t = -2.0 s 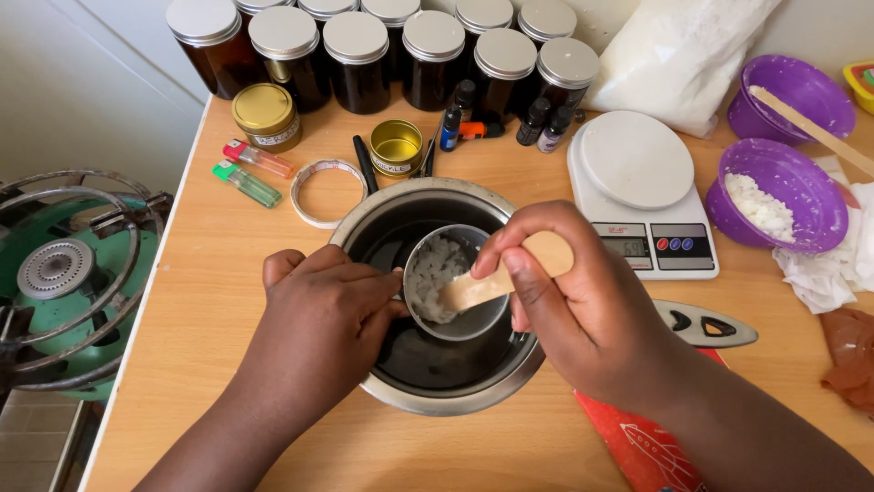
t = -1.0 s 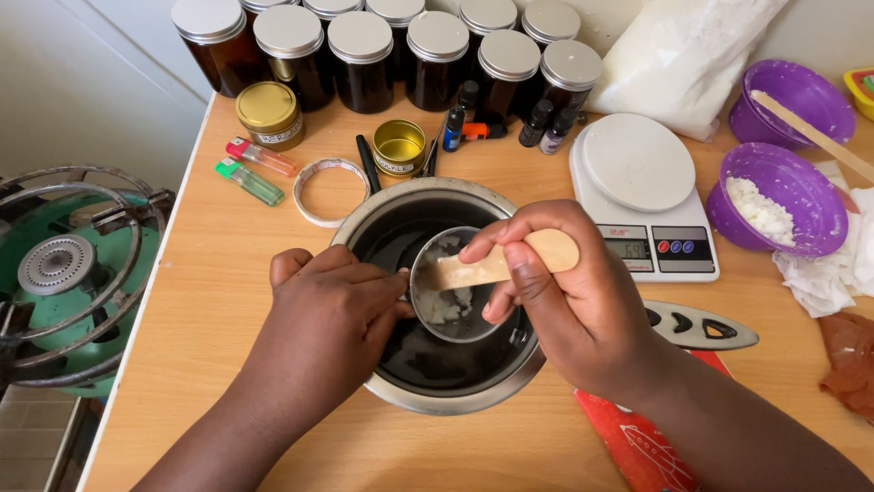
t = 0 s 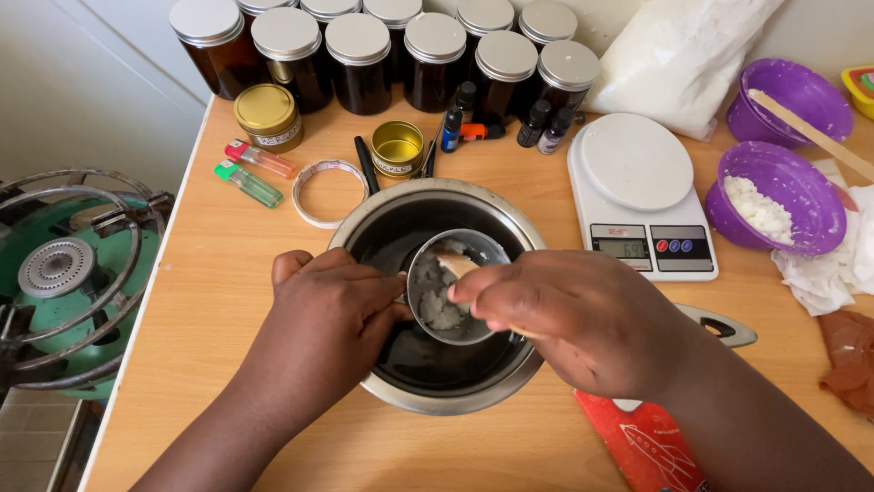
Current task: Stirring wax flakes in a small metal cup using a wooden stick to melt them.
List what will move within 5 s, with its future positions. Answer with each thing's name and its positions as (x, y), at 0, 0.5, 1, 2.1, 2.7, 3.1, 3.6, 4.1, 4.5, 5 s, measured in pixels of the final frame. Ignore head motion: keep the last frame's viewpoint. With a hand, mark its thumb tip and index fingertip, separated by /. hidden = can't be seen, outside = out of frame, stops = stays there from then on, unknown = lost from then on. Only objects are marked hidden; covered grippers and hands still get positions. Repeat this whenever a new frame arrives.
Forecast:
wooden stirring stick: (462, 269) (522, 266) (552, 241) (502, 259) (504, 282) (538, 283) (515, 284) (522, 278) (520, 291) (504, 283)
left hand: (405, 309)/(405, 301) (403, 307)/(407, 301) (399, 308)/(387, 323) (402, 309)/(401, 313) (402, 308)/(397, 317) (401, 308)/(398, 310) (399, 310)/(395, 316) (399, 306)/(396, 313) (401, 305)/(398, 314) (394, 305)/(387, 323)
right hand: (516, 306)/(495, 315) (533, 232)/(528, 243) (583, 217)/(581, 210) (517, 260)/(503, 254) (523, 266)/(498, 265) (539, 289)/(494, 287) (504, 290)/(468, 287) (532, 264)/(504, 268) (502, 293)/(476, 283) (520, 271)/(496, 266)

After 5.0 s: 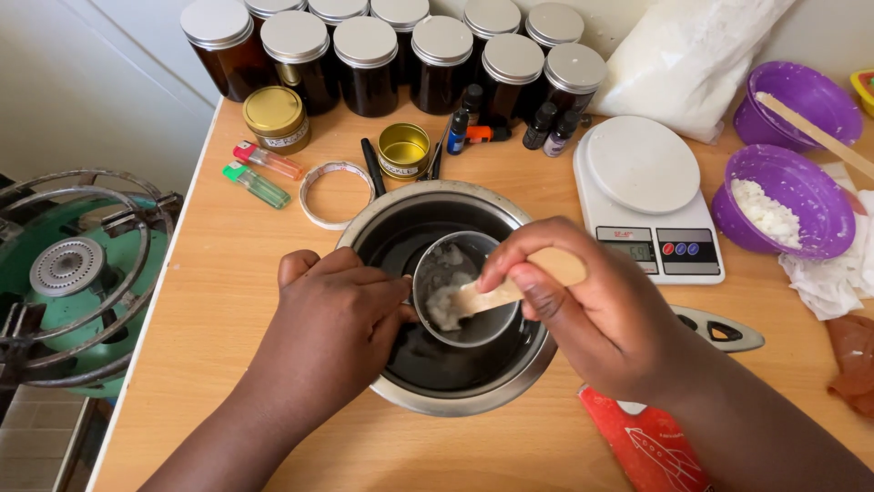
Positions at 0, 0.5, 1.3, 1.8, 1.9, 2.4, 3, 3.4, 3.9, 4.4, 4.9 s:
wooden stirring stick: (511, 286) (501, 296) (510, 273) (554, 283) (555, 269) (510, 278) (540, 266) (509, 264) (546, 257) (514, 299) (522, 297)
left hand: (399, 306)/(392, 325) (405, 309)/(403, 317) (401, 307)/(393, 325) (400, 306)/(396, 320) (400, 306)/(391, 325) (405, 308)/(407, 308) (402, 307)/(404, 314) (402, 309)/(389, 327) (401, 306)/(388, 325) (400, 307)/(391, 324) (401, 310)/(384, 331)
right hand: (527, 273)/(502, 268) (506, 293)/(475, 290) (532, 255)/(516, 254) (545, 291)/(513, 274) (575, 273)/(549, 258) (524, 268)/(496, 270) (545, 253)/(525, 252) (529, 257)/(515, 251) (565, 239)/(541, 234) (520, 296)/(494, 291) (513, 310)/(488, 299)

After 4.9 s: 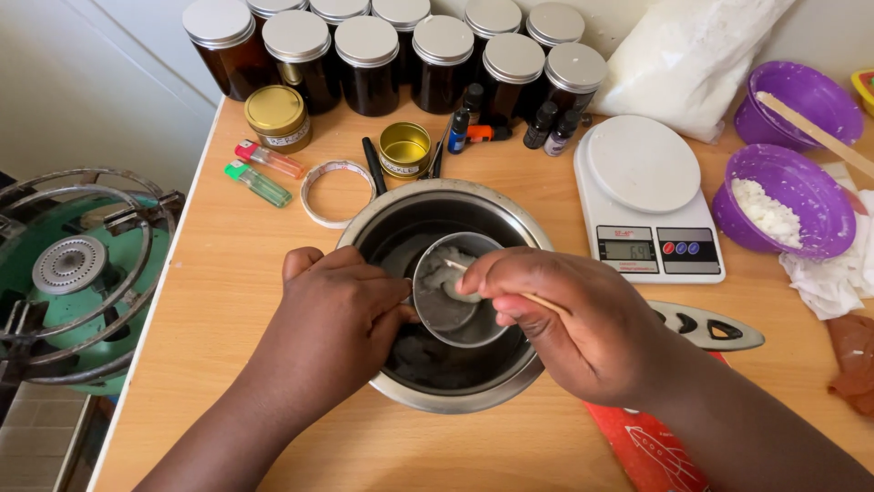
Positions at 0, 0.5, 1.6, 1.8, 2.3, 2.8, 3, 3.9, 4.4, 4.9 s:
wooden stirring stick: (522, 294) (533, 275) (511, 284) (530, 274) (504, 289) (522, 282) (504, 280) (505, 288) (524, 280) (523, 285)
left hand: (401, 308)/(384, 329) (402, 306)/(391, 323) (402, 311)/(383, 330) (404, 313)/(382, 331) (402, 310)/(393, 326) (403, 309)/(396, 319) (403, 307)/(402, 315) (399, 307)/(397, 322) (405, 309)/(380, 331) (403, 308)/(390, 325)
right hand: (512, 306)/(487, 296) (543, 264)/(518, 257) (520, 274)/(500, 269) (522, 282)/(488, 273) (514, 285)/(490, 282) (516, 290)/(488, 280) (517, 285)/(491, 275) (521, 285)/(494, 279) (520, 287)/(489, 274) (528, 279)/(504, 274)

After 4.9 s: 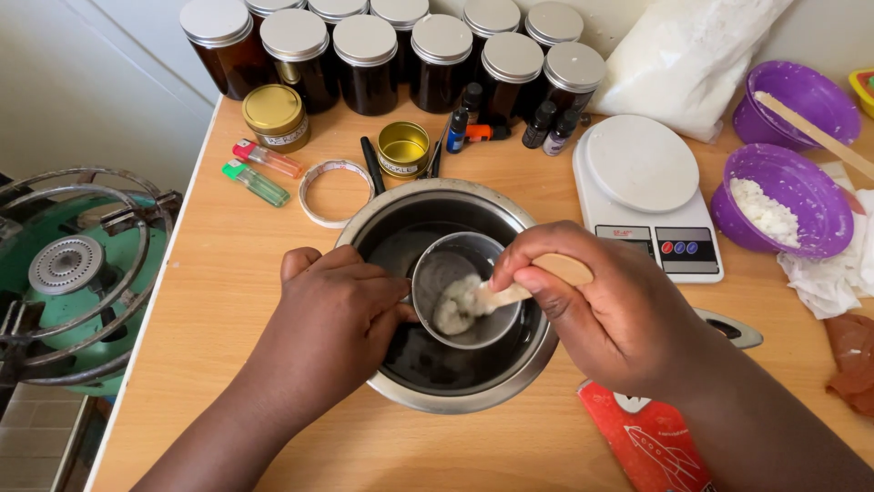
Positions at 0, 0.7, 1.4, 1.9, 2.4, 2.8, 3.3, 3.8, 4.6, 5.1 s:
wooden stirring stick: (524, 284) (519, 296) (508, 298) (519, 290) (527, 283) (560, 221) (629, 195) (666, 179) (633, 217) (577, 206)
small metal cup: (467, 290) (467, 290) (469, 292) (471, 297) (470, 296) (473, 302) stops
left hand: (403, 307)/(391, 325) (404, 306)/(395, 322) (406, 309)/(404, 316) (410, 312)/(397, 325) (409, 312)/(400, 321) (407, 312)/(389, 333) (413, 314)/(406, 330) (408, 313)/(404, 332) (414, 315)/(390, 331) (415, 316)/(411, 323)
right hand: (529, 279)/(505, 273) (524, 289)/(499, 284) (517, 292)/(488, 288) (518, 304)/(491, 298) (513, 293)/(489, 281) (588, 180)/(571, 182) (669, 142)/(660, 146) (721, 115)/(716, 122) (696, 177)/(669, 163) (633, 152)/(603, 151)

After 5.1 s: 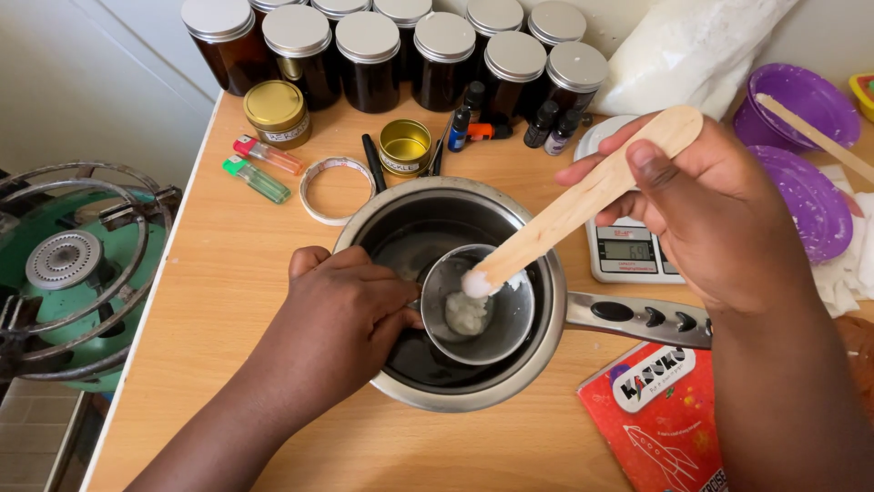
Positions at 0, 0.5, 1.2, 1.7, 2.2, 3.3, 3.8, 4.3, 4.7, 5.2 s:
wooden stirring stick: (580, 204) (618, 181) (692, 165) (648, 229) (639, 217) (604, 235) (516, 275) (553, 268) (522, 268) (516, 285)
small metal cup: (477, 303) (476, 302) (470, 290) (467, 279) (467, 278) (468, 283) stops
left hand: (417, 313)/(412, 320) (404, 308)/(408, 330) (407, 304)/(380, 328) (405, 301)/(383, 326) (411, 304)/(377, 329) (407, 303)/(382, 328) (409, 308)/(392, 326) (408, 309)/(389, 327) (407, 309)/(386, 331) (408, 307)/(395, 324)
right hand: (638, 150)/(608, 150) (681, 122)/(668, 122) (793, 103)/(750, 107) (692, 188)/(696, 176) (685, 180)/(690, 170) (643, 212)/(628, 195) (545, 278)/(519, 262) (567, 252)/(556, 246) (542, 259)/(543, 260) (537, 281)/(533, 275)

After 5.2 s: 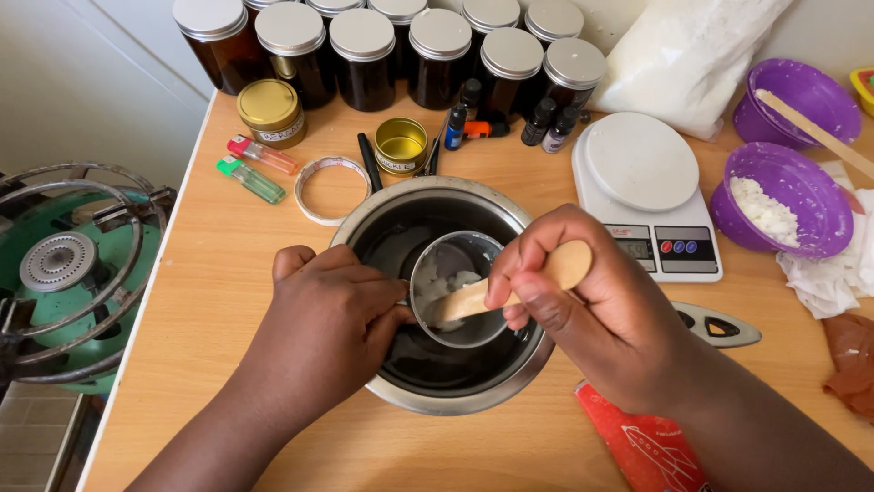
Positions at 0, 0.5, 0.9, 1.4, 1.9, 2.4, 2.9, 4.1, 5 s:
wooden stirring stick: (508, 288) (553, 272) (526, 277) (536, 272) (539, 263) (530, 277) (548, 265) (561, 278) (511, 293)
left hand: (402, 310)/(388, 327) (402, 310)/(387, 327) (403, 312)/(392, 325) (403, 310)/(387, 327) (404, 311)/(389, 325) (409, 311)/(396, 321) (410, 311)/(404, 315) (408, 311)/(393, 323) (409, 313)/(394, 325)
right hand: (529, 285)/(526, 279) (561, 279)/(570, 268) (520, 283)/(535, 269) (538, 266)/(549, 263) (538, 263)/(557, 258) (513, 276)/(530, 266) (552, 270)/(555, 253) (561, 274)/(574, 269) (507, 287)/(518, 291)

